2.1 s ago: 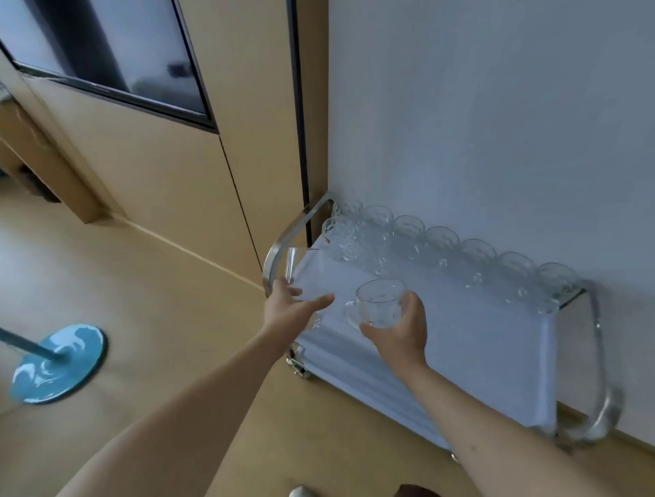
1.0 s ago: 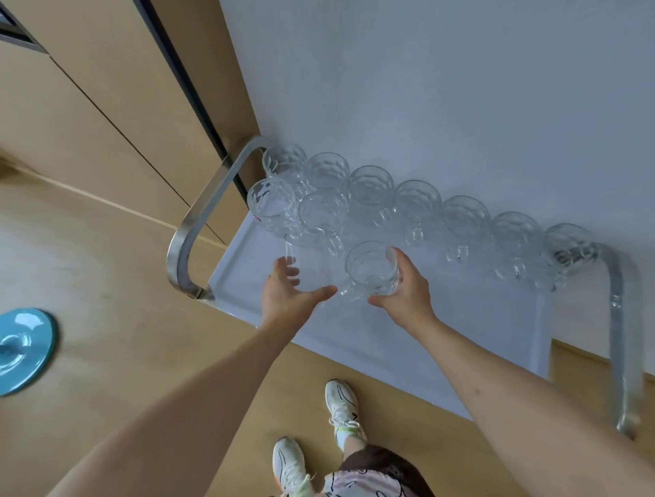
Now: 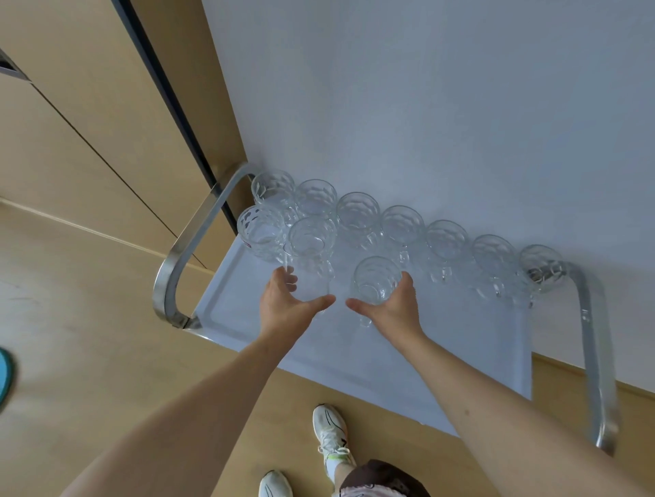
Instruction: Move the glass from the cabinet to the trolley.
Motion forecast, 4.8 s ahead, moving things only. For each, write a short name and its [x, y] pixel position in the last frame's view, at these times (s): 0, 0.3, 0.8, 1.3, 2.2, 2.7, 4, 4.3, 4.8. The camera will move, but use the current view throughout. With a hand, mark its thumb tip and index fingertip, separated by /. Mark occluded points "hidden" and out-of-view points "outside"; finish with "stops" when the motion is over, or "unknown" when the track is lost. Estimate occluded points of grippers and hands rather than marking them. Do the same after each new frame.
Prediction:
clear glass mug with handle: [375, 283] [362, 271] [357, 258] [359, 256] stops
tall clear glass tumbler: [308, 275] [305, 272] [306, 270] [307, 273] [274, 342] [308, 421] [346, 411] [357, 395] [361, 377]
left hand: [333, 294]/[292, 267] [328, 295]/[287, 264] [328, 291]/[287, 261] [328, 296]/[290, 264] [290, 382]/[275, 333] [274, 432]/[262, 369] [330, 366]/[327, 343] [340, 356]/[339, 336] [323, 342]/[322, 325]
right hand: [347, 301]/[395, 273] [353, 295]/[381, 255] [348, 279]/[376, 245] [351, 280]/[385, 243] [250, 347]/[304, 316] [284, 419]/[332, 384] [338, 393]/[365, 381] [350, 379]/[380, 367] [343, 372]/[384, 361]

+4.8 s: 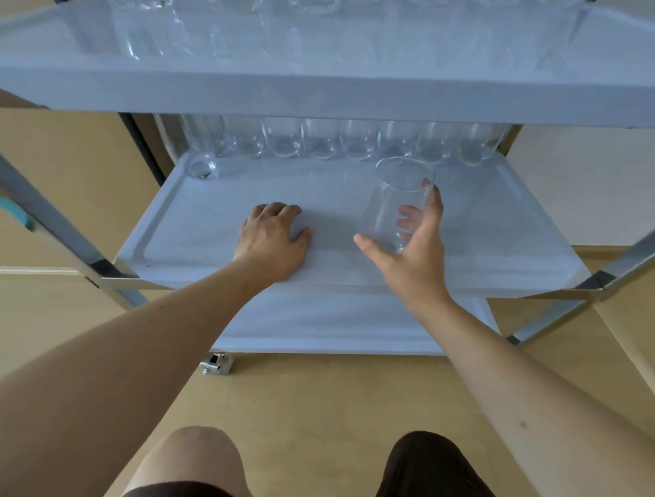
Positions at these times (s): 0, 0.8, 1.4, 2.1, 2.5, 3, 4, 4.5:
tall clear glass tumbler: [394, 207] [243, 184] [222, 135] [224, 134] [227, 152] hidden hidden hidden
left hand: [305, 225]/[294, 208] [213, 226]/[204, 221] [210, 221]/[203, 222] [209, 221]/[202, 223] [208, 219]/[195, 205] [206, 234]/[190, 216] unknown
right hand: [356, 235]/[422, 184] [223, 214]/[266, 172] [206, 168]/[247, 143] [217, 170]/[260, 140] [240, 204]/[265, 178] [260, 251]/[290, 219] unknown

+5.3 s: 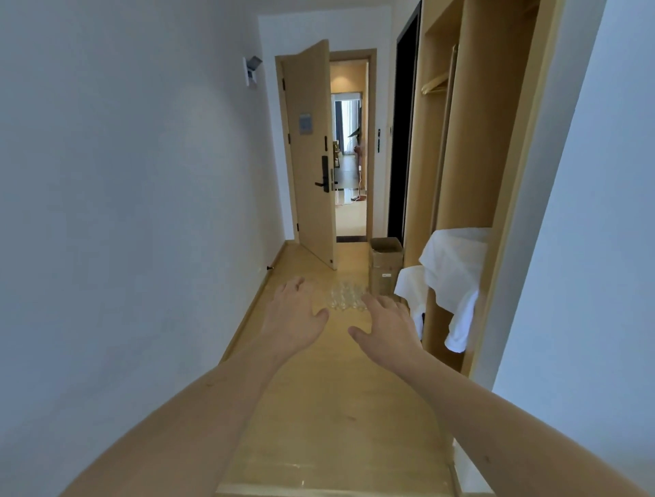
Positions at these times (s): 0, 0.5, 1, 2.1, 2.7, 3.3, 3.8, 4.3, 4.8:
left hand: [326, 308]/[314, 280] [337, 284]/[328, 264] [316, 258]/[311, 247] [335, 239]/[332, 235] [326, 234]/[323, 232] [330, 240]/[326, 241] [334, 264]/[329, 266] [337, 293]/[333, 297] [338, 299]/[339, 300]
right hand: [348, 324]/[362, 294] [349, 294]/[361, 273] [328, 268]/[340, 256] [346, 245]/[353, 241] [338, 240]/[345, 239] [341, 246]/[346, 248] [344, 269]/[348, 273] [342, 296]/[346, 300] [341, 302]/[340, 303]

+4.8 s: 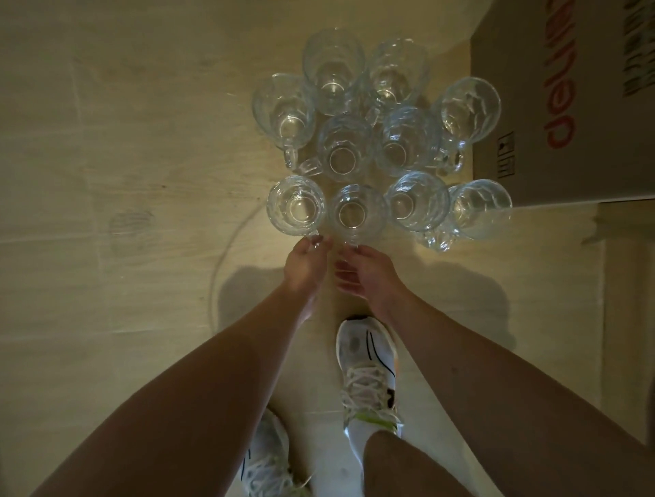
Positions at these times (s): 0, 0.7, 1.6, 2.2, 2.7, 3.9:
dimpled glass mug with handle: [298, 206] [232, 237] hidden hidden hidden hidden
dimpled glass mug with handle: [356, 212] [376, 252] hidden hidden hidden hidden
left hand: [327, 235]/[329, 241] [236, 309]/[225, 336] unknown
right hand: [341, 248]/[337, 252] [380, 317]/[373, 347] unknown

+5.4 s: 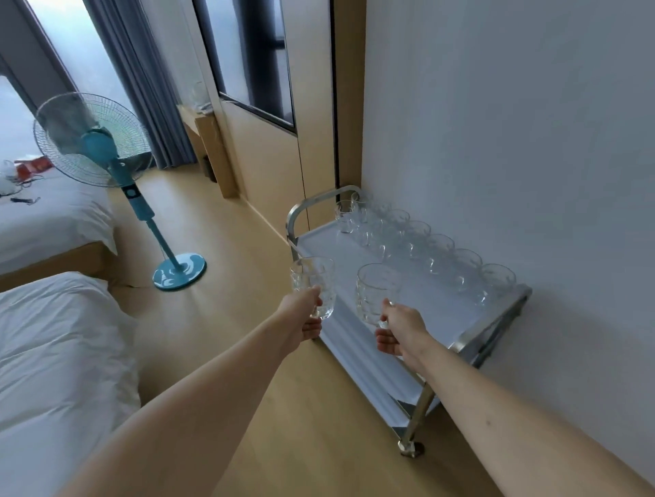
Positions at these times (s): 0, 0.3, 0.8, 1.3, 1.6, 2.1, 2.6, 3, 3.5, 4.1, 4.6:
dimpled glass mug with handle: [313, 286] [335, 271] [373, 263] [393, 269] [397, 274] [398, 273] [401, 269] stops
dimpled glass mug with handle: [378, 293] [388, 278] [409, 263] [418, 269] [418, 273] [416, 270] [420, 264] stops
left hand: [317, 292]/[320, 306] [338, 273]/[338, 284] [374, 260]/[374, 270] [389, 270]/[390, 278] [393, 277]/[394, 285] [389, 272]/[377, 267] [391, 266]/[400, 244] [392, 263]/[401, 242] [394, 265]/[402, 242] [412, 241]/[430, 223] [422, 246]/[439, 224]
right hand: [384, 302]/[378, 318] [393, 286]/[387, 300] [410, 280]/[406, 288] [415, 292]/[409, 296] [414, 292]/[411, 297] [402, 277]/[432, 282] [408, 274]/[434, 271] [408, 275]/[435, 272] [404, 271]/[436, 270] [404, 268]/[442, 268] [403, 266]/[439, 267]

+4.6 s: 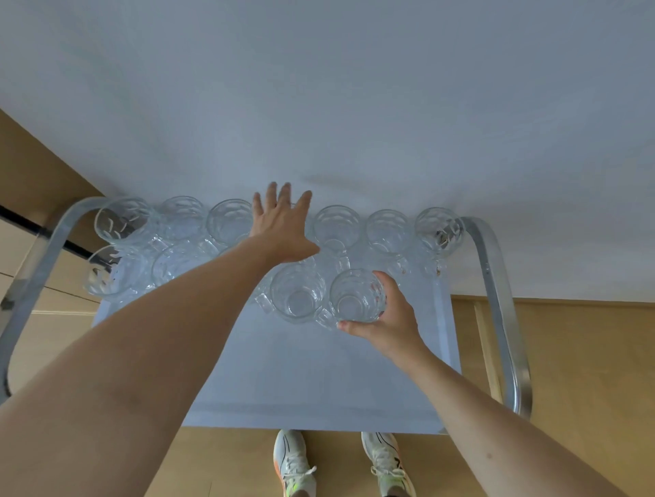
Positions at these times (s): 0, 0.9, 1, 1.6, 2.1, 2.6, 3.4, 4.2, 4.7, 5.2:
dimpled glass mug with handle: [357, 297] [352, 285] [351, 283] [353, 296] hidden hidden hidden hidden hidden hidden
left hand: [316, 248]/[306, 191] [352, 250]/[333, 208] [351, 247]/[334, 206] [389, 249]/[383, 202] outside outside outside outside outside outside
right hand: [336, 323]/[372, 271] [334, 308]/[372, 263] [333, 307]/[371, 261] [397, 303]/[443, 251] outside outside unknown

